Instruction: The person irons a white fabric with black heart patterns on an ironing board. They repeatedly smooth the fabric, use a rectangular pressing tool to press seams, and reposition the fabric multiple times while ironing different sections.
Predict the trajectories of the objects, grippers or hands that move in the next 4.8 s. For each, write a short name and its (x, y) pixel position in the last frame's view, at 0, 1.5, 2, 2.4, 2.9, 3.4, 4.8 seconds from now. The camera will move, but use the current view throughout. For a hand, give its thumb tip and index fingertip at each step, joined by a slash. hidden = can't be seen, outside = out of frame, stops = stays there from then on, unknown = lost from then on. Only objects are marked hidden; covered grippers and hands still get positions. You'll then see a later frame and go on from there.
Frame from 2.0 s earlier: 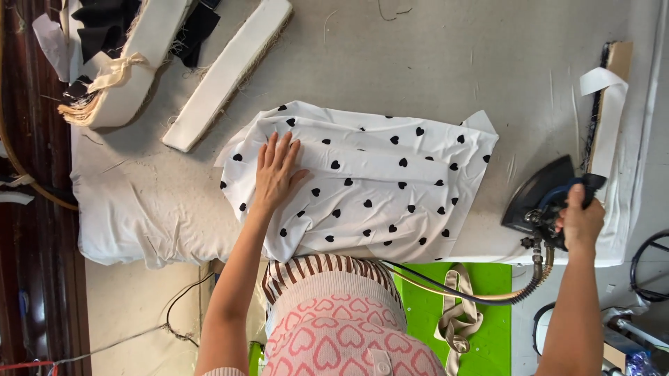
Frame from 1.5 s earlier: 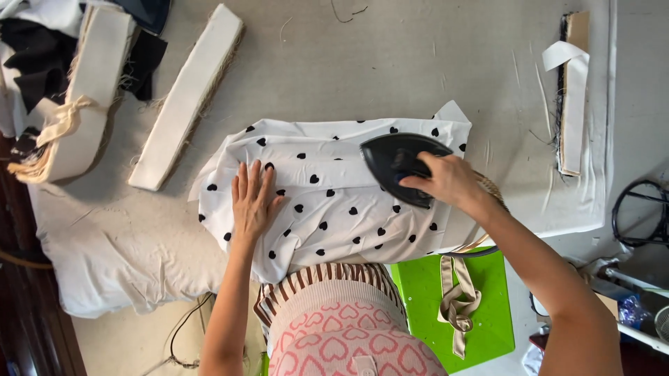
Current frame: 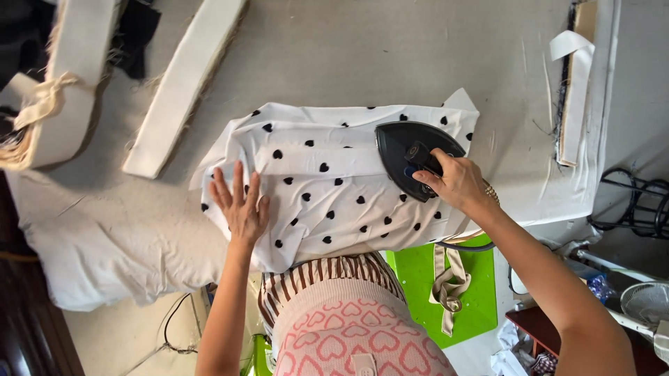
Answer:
black steam iron: (418, 157) (339, 152) (340, 161) (275, 163) (272, 154) stops
left hand: (267, 195)/(260, 170) (153, 241)/(129, 220) (151, 237)/(134, 216) (150, 239)/(135, 218) (151, 246)/(145, 224) (158, 248)/(149, 229) (149, 247)/(143, 226)
right hand: (416, 174)/(434, 165) (336, 185)/(356, 168) (340, 182)/(360, 166) (270, 184)/(301, 169) (271, 189)/(292, 163) (269, 196)/(289, 171) (268, 192)/(288, 165)

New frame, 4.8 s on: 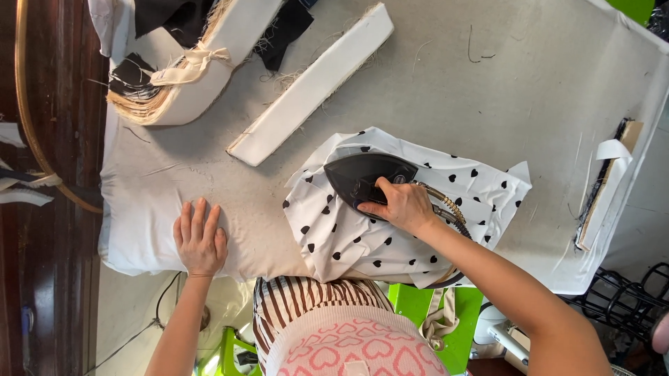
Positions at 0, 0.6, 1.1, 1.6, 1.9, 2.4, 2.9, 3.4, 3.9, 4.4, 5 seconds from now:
black steam iron: (370, 180) (370, 180) (371, 184) (380, 182) (376, 176) (375, 175) (394, 181) (404, 185) (404, 184) (423, 190) (433, 192)
right hand: (360, 211)/(382, 191) (361, 212)/(383, 192) (365, 209)/(386, 190) (375, 202)/(396, 192) (368, 209)/(390, 193) (367, 210)/(388, 192) (390, 197)/(413, 194) (397, 209)/(418, 198) (397, 208)/(419, 199) (417, 209)/(435, 200) (431, 215)/(443, 205)

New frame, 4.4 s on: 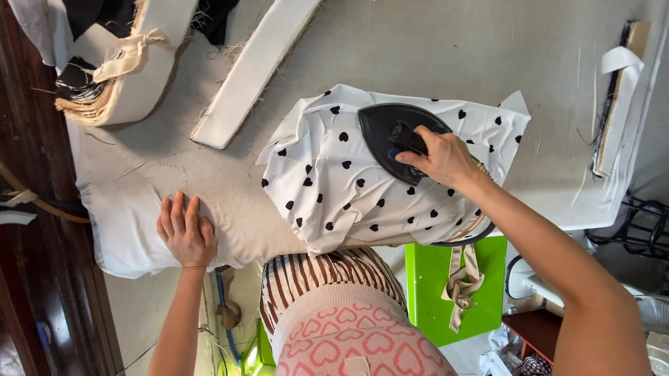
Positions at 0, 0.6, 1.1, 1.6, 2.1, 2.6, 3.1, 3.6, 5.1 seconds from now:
black steam iron: (402, 138) (416, 144) (416, 146) (422, 147) (446, 150) (444, 148) (451, 146) (563, 142) (481, 148)
left hand: (203, 217)/(198, 200) (205, 215)/(196, 199) (205, 217)/(193, 201) (213, 211)/(196, 196) (227, 207)/(197, 196) (223, 208)/(196, 195) (224, 216)/(203, 198) (226, 216)/(206, 199) (243, 203)/(213, 192)
right hand: (398, 158)/(418, 146) (416, 163)/(431, 151) (413, 170)/(431, 152) (420, 166)/(438, 152) (444, 168)/(462, 155) (444, 170)/(459, 154) (458, 161)/(469, 146) (579, 158)/(582, 154) (499, 163)/(497, 150)

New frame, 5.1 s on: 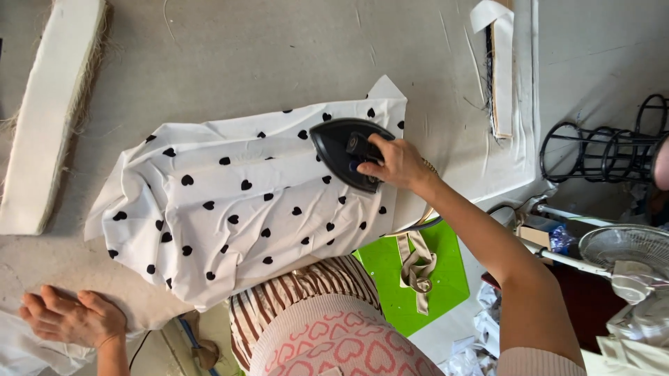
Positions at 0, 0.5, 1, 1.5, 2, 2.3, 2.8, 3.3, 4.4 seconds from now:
black steam iron: (352, 151) (447, 142) (463, 142) stops
white fabric with black hearts: (256, 196) (256, 196) (256, 196) (256, 196) (252, 199) (241, 186) (237, 184) (237, 186) (180, 225)
left hand: (79, 292)/(43, 287) (80, 295)/(43, 293) (97, 295)/(58, 292) (337, 193)/(348, 182) (353, 153)/(346, 162) (332, 156)/(323, 162) (332, 158)/(322, 168) (328, 156)/(322, 166) (250, 239)/(199, 218)
right hand: (360, 169)/(370, 149) (466, 131)/(473, 138) (452, 150)/(464, 139) (386, 193)/(393, 194) (335, 198)/(340, 201) (368, 176)/(372, 173) (371, 165)/(373, 158) (369, 170)/(367, 159) (372, 178)/(361, 160)

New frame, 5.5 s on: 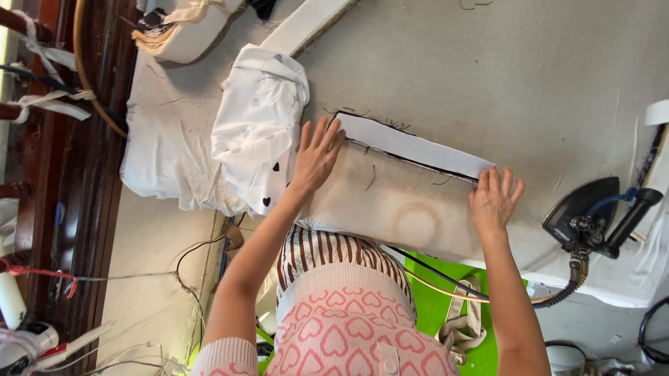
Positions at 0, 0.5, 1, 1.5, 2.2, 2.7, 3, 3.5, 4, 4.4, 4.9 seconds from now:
white fabric with black hearts: (259, 123) (259, 123) (259, 123) (259, 123) (259, 123) (259, 123) (259, 123) (259, 123) (259, 123) (267, 136) (299, 164)
stack of fabric strips with white and tan faces: (413, 149) (417, 150) (421, 147) (421, 147) (432, 133) (439, 114) (448, 145) (432, 158) stops
left hand: (333, 144)/(342, 133) (347, 130)/(349, 129) (350, 127)/(351, 125) (351, 126)/(351, 124) (365, 149)/(361, 126) (346, 126)/(351, 108) (357, 132)/(366, 128) (360, 144)/(364, 133) (321, 126)/(312, 104) (223, 133)/(219, 136) (376, 191)/(377, 188)
right hand: (477, 192)/(484, 172) (477, 185)/(480, 172) (481, 181)/(483, 167) (481, 181)/(481, 168) (521, 155)/(517, 146) (541, 117)/(543, 104) (537, 160)/(531, 149) (500, 162)/(500, 159) (489, 177)/(495, 168) (479, 198)/(478, 192) (420, 167)/(388, 151)

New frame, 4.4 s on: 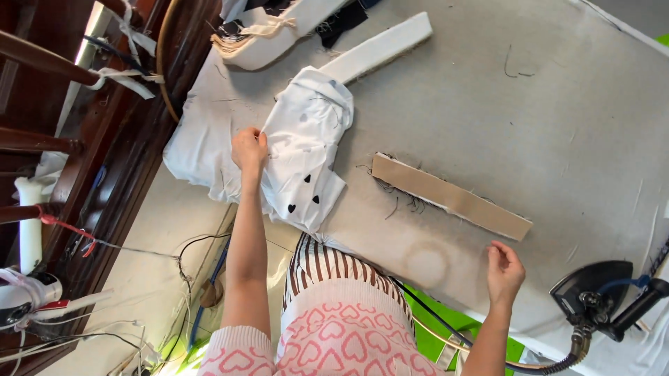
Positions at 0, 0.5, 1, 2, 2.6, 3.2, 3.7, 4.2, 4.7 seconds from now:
white fabric with black hearts: (303, 146) (335, 177) (353, 198) (348, 206) (406, 247) (421, 264) (453, 293) (406, 271) (431, 281)
left hand: (263, 135)/(259, 137) (403, 218)/(403, 215) (353, 155)/(354, 145) (371, 286)/(382, 280) (357, 212)/(365, 202) (432, 272)/(453, 270) (424, 264)/(427, 262) (430, 320)/(449, 314) (326, 217)/(333, 213)
right hand: (493, 249)/(493, 243) (446, 205)/(416, 184) (403, 225)/(404, 206) (354, 156)/(365, 136) (490, 279)/(510, 267) (420, 305)/(460, 262) (512, 344)/(528, 327) (439, 328)/(445, 324) (554, 357)/(562, 364)

